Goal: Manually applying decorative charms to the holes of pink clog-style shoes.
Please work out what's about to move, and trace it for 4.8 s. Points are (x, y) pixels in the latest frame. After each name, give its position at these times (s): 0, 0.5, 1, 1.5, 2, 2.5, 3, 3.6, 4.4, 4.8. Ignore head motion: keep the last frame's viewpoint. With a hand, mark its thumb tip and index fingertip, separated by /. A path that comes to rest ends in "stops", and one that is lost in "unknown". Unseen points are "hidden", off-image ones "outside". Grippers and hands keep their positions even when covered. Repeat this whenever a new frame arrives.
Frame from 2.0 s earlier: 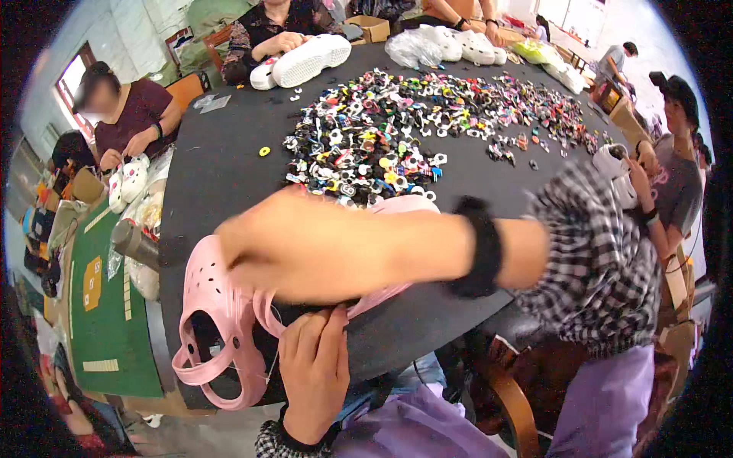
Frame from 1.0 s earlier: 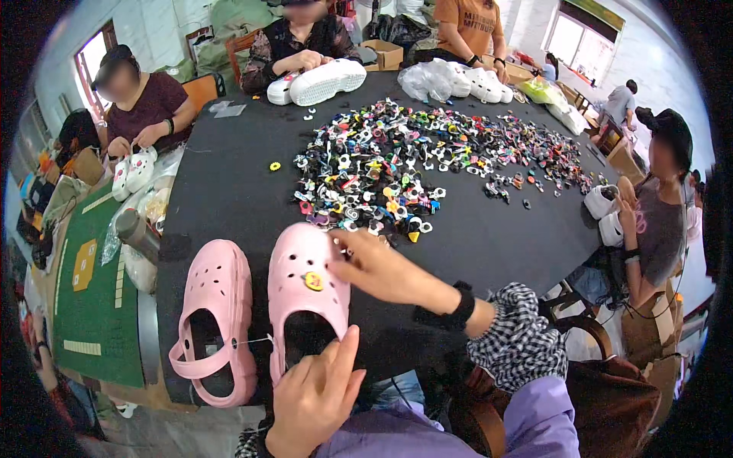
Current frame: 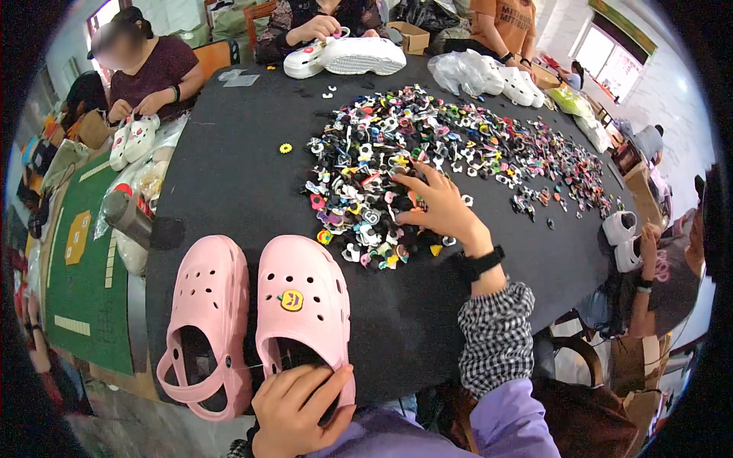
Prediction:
yellow and blue charm: hidden hidden hidden (401, 160) (412, 158) (418, 161) hidden hidden hidden hidden
right hand: (402, 217)/(400, 177) (462, 184)/(468, 168) (387, 171)/(390, 148) (408, 153)/(402, 157) (423, 153)/(417, 158) (424, 155)/(411, 157) (360, 205)/(352, 196) (408, 179)/(407, 176) (399, 168)/(394, 162) (400, 164)/(400, 161)

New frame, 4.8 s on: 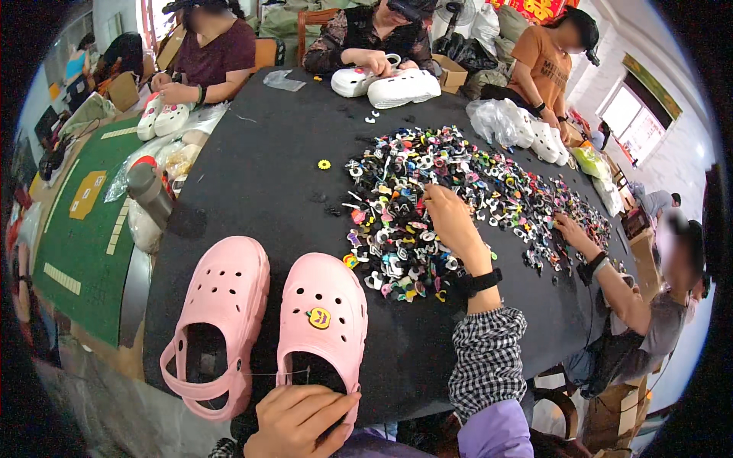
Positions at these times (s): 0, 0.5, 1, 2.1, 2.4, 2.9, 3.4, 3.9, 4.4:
pink clog: (218, 325) (218, 325) (218, 325) (218, 325) (218, 325) (220, 320) (223, 320) (203, 327) (223, 332)
yellow and blue charm: hidden hidden hidden hidden hidden (397, 209) (386, 229) (343, 259) (305, 302)
left hand: (352, 422)/(354, 398) (353, 422)/(356, 399) (351, 422)/(352, 399) (181, 428)/(171, 402) (172, 415)/(174, 373) (164, 342)/(202, 308) (153, 322)/(199, 307) (150, 367)/(190, 318) (211, 351)/(239, 316)
right hand: (429, 203)/(429, 200) (387, 231)/(386, 225) (457, 190)/(448, 189) (416, 229)/(418, 220) (429, 204)/(413, 199) (411, 195)/(400, 195) (390, 215)/(388, 217) (353, 258)/(340, 247) (311, 305)/(306, 292)

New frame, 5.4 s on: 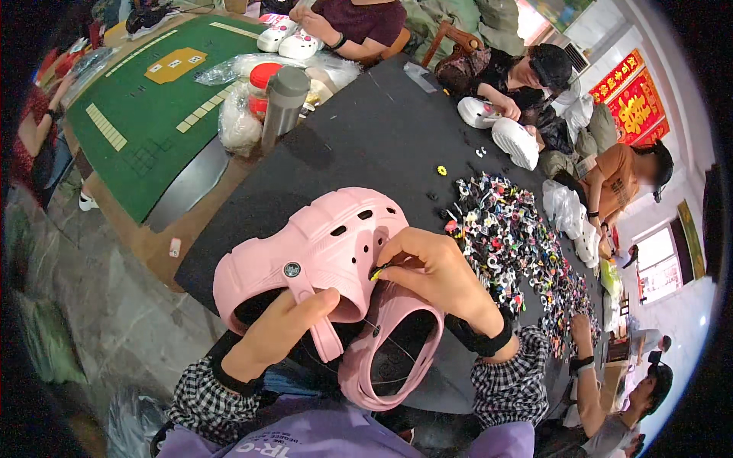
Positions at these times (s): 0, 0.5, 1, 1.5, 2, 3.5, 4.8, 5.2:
pink clog: (309, 263) (309, 267) (306, 267) (310, 276) (317, 269) (330, 251) stops
yellow and blue charm: (377, 274) (371, 282) (369, 282) (369, 284) (370, 286) (341, 222) (345, 227) (339, 226)
white and black charm: hidden hidden hidden hidden hidden (494, 229) (513, 249) (498, 235)
left hand: (331, 293)/(347, 279) (337, 307)/(346, 294) (339, 325)/(353, 311) (347, 339)/(352, 318) (330, 327)/(337, 310) (238, 247)/(295, 231) (249, 251)/(299, 231) unknown
right hand: (385, 276)/(388, 263) (381, 284)/(386, 269) (376, 285)/(368, 184) (373, 283)/(370, 190) (461, 244)/(459, 227) (497, 231)/(493, 230) (517, 255)/(517, 244) (496, 239)/(506, 233)

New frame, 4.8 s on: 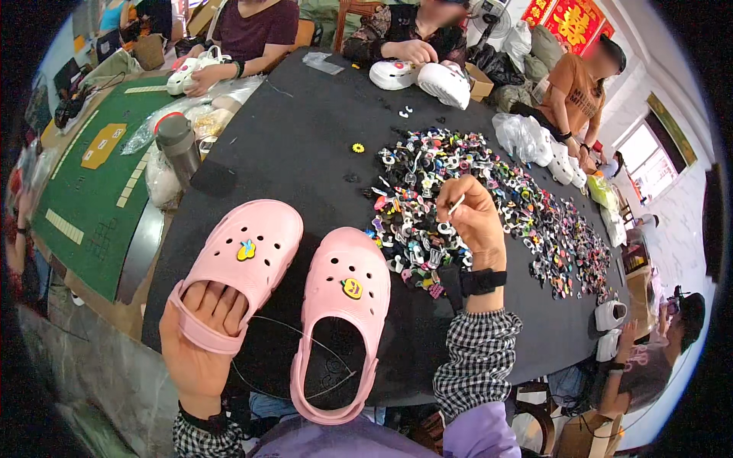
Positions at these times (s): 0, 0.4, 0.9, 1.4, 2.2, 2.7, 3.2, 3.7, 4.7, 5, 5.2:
yellow and blue charm: (246, 250) (245, 250) (243, 250) (242, 250) (243, 252) (242, 255) (252, 253) (252, 253) (235, 245) stops
white and black charm: (456, 206) (433, 195) (400, 198) (335, 221) stops
right hand: (458, 212)/(456, 199) (427, 203)/(436, 192) (409, 204)/(401, 185) (406, 196)/(404, 172) (439, 221)/(442, 201) (432, 205)/(423, 198) (455, 193)/(448, 187) (459, 201)/(453, 185) (459, 209)/(458, 186) (432, 237)/(423, 215) (456, 221)/(449, 213)

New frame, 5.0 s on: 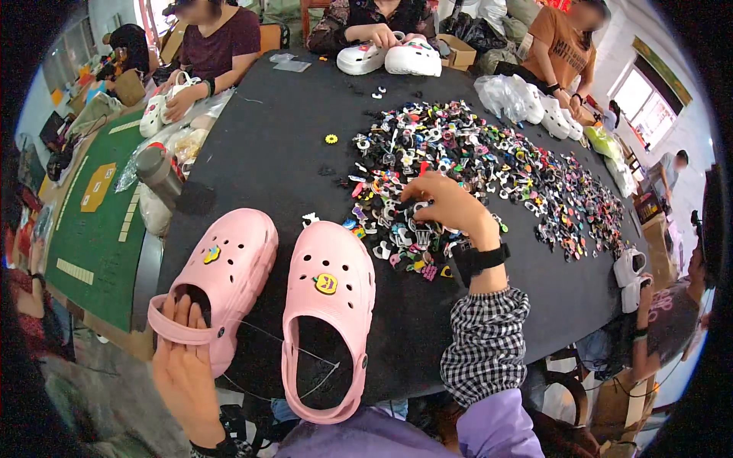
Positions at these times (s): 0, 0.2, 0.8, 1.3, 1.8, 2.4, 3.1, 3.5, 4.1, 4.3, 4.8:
pink clog with pumpkin charm: (328, 317) (328, 317) (328, 317) (328, 317) (328, 315) (328, 315) (317, 321) stops
left hand: (156, 338)/(169, 300) (159, 356)/(152, 320) (282, 412)/(272, 362) (324, 386)/(319, 326) (310, 365)/(318, 309) (314, 311)/(339, 291) (294, 317)/(321, 301) (300, 314)/(326, 295) (310, 315)/(330, 297) (304, 316)/(323, 298) (304, 312)/(325, 292)
right hand: (418, 218)/(405, 196) (441, 197)/(434, 190) (452, 174)/(434, 176) (403, 225)/(405, 202) (416, 224)/(412, 204) (453, 194)/(449, 179) (439, 235)/(442, 221) (448, 219)/(442, 208) (453, 201)/(446, 190) (422, 213)/(412, 204) (361, 239)/(364, 224)

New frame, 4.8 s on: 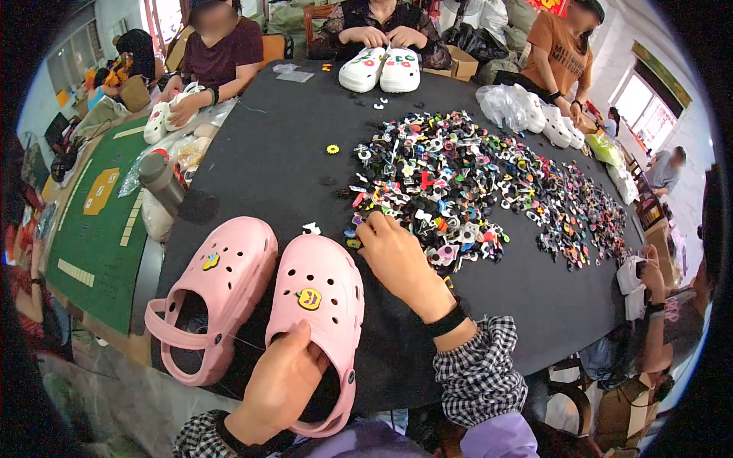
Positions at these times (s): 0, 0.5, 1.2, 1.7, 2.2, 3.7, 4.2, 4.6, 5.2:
red and yellow fries charm: hidden hidden hidden hidden hidden hidden (436, 231) (448, 286) (450, 300)
red charm: hidden hidden hidden hidden hidden (470, 236) (460, 269) (450, 298) (443, 315)
left hand: (302, 321)/(325, 302) (303, 324)/(326, 306) (288, 330)/(318, 308) (285, 320)/(302, 293) (299, 320)/(314, 294) (304, 325)/(314, 298) stops
right hand: (362, 249)/(365, 235) (351, 249)/(358, 236) (360, 248)/(364, 240) (365, 264)/(368, 258) (495, 219)/(486, 215) (476, 238)/(475, 239) (448, 233)/(452, 228) (462, 293)/(462, 284) (476, 296)/(473, 288)

